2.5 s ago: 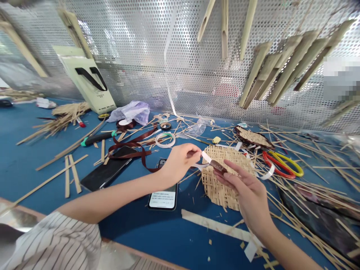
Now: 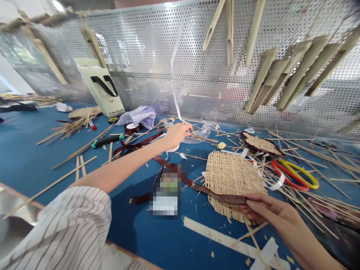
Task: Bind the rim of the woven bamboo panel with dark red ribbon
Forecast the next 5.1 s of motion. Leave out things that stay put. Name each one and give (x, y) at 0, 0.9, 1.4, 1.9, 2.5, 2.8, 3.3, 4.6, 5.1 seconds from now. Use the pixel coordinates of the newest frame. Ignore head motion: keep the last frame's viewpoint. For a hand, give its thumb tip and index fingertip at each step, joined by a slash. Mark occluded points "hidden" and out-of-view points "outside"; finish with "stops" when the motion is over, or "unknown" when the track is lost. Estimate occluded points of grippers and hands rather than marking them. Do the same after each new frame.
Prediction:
dark red ribbon: (175, 170) (181, 179) (181, 179) (179, 176) (187, 184) (218, 203) (166, 188) (152, 183) (137, 198)
white tape roll: (169, 144) (169, 144) (169, 144) (169, 144) (169, 144) (169, 144) (169, 144) (170, 146) (159, 128)
thin bamboo strip: (202, 138) (194, 152) (207, 186) hidden hidden hidden hidden hidden hidden
left hand: (190, 134)/(192, 134) (186, 170)/(193, 155) (184, 161)/(191, 163) (200, 140)/(206, 136) (183, 193)/(188, 183) (217, 222)/(223, 205) (160, 199)/(167, 189) (174, 150)/(171, 152) (168, 124)/(169, 129)
right hand: (248, 201)/(242, 199) (253, 208)/(246, 203) (252, 208)/(245, 203) (256, 207)/(249, 203) (260, 203)/(253, 196) (247, 204)/(239, 197) (212, 165)/(210, 161) (206, 144)/(209, 144) (211, 130)/(217, 121)

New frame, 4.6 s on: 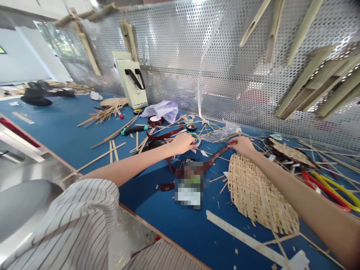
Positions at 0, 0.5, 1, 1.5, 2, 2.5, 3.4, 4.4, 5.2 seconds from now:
dark red ribbon: (179, 173) (183, 181) stops
white tape roll: (193, 140) (189, 122) (218, 156) (205, 168) (202, 159) (182, 139) (195, 148) (198, 159) (205, 174)
length of white double-sided tape: hidden hidden hidden hidden (231, 143) (221, 140) (223, 163) (219, 159) (227, 199)
left hand: (196, 145)/(192, 146) (198, 119)/(197, 124) (216, 149)/(228, 149) (213, 145)/(212, 169) (203, 157)/(203, 165) (192, 151)/(185, 159) (201, 159)/(196, 154) (201, 165)/(204, 170) (206, 179)/(215, 191)
right hand: (227, 143)/(230, 144) (238, 130)/(246, 122) (236, 146)/(225, 143) (212, 164)/(206, 153) (269, 133)/(274, 128) unknown

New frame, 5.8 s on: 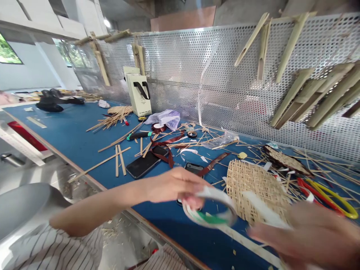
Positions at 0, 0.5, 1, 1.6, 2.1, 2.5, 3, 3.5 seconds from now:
dark red ribbon: (170, 160) (170, 160) (176, 169) (181, 168) (150, 161) (153, 161) (153, 166) (157, 167)
white tape roll: (209, 207) (179, 155) (168, 135) stops
length of white double-sided tape: (242, 180) (256, 168) (230, 165) (201, 166) (202, 164) (199, 158) (205, 156) (209, 220)

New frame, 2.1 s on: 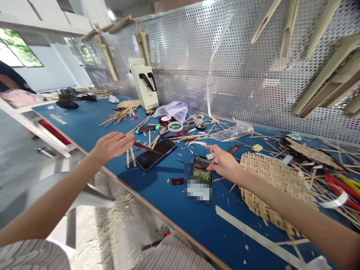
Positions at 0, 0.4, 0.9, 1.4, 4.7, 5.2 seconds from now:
dark red ribbon: (157, 153) (160, 153) (161, 158) (164, 159) stops
length of white double-sided tape: (211, 156) (209, 150) (215, 148) (220, 214) (208, 185) (190, 160)
left hand: (134, 141)/(132, 145) (110, 144)/(113, 147) (104, 146)/(109, 150) (199, 206)/(198, 203) (166, 178)/(171, 165) (168, 157)/(167, 149)
right hand: (210, 167)/(207, 151) (206, 162)/(205, 148) (208, 155)/(212, 145) (211, 240)/(217, 219) (250, 198)/(251, 197) (210, 159)/(215, 165)

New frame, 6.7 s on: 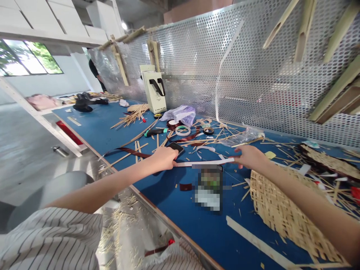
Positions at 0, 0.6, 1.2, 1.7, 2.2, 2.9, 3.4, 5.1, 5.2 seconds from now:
dark red ribbon: (180, 165) (181, 165) (168, 159) (163, 156) (152, 155) (157, 166) (137, 174) (181, 190) (180, 186)
length of white double-sided tape: (204, 163) (199, 163) (192, 155) (190, 150) (184, 146) (190, 145) (183, 158) (191, 184) (192, 184)
left hand: (175, 164)/(174, 159) (176, 163)/(175, 159) (160, 158)/(164, 159) (156, 156)/(157, 160) (148, 154)/(148, 157) (180, 161)/(181, 163) (147, 165)/(142, 171) unknown
right hand: (231, 161)/(234, 155) (222, 162)/(223, 161) (221, 151)/(222, 154) (218, 145)/(218, 148) (222, 139)/(219, 143) (204, 135)/(209, 139) (221, 142)/(217, 161) (279, 217)/(265, 209) (277, 216)/(265, 209)

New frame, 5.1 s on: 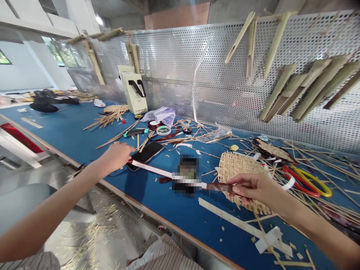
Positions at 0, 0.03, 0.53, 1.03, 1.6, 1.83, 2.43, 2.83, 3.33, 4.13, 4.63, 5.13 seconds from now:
dark red ribbon: (152, 170) (153, 170) (149, 164) (174, 166) (137, 163) (135, 162) (140, 162) stops
woven bamboo panel: (245, 181) (245, 181) (245, 181) (245, 184) (247, 179) (250, 193) (234, 201) (230, 202) (226, 204) stops
length of white double-sided tape: (168, 175) (168, 175) (145, 162) (184, 166) (132, 163) stops
right hand: (230, 187)/(225, 186) (229, 187)/(225, 186) (228, 192)/(228, 186) (256, 173)/(269, 173) (266, 166)/(264, 165) (264, 168)/(261, 165) (247, 175)/(239, 170) (244, 176)/(235, 173) (241, 179)/(232, 172) (242, 180)/(234, 174) stops

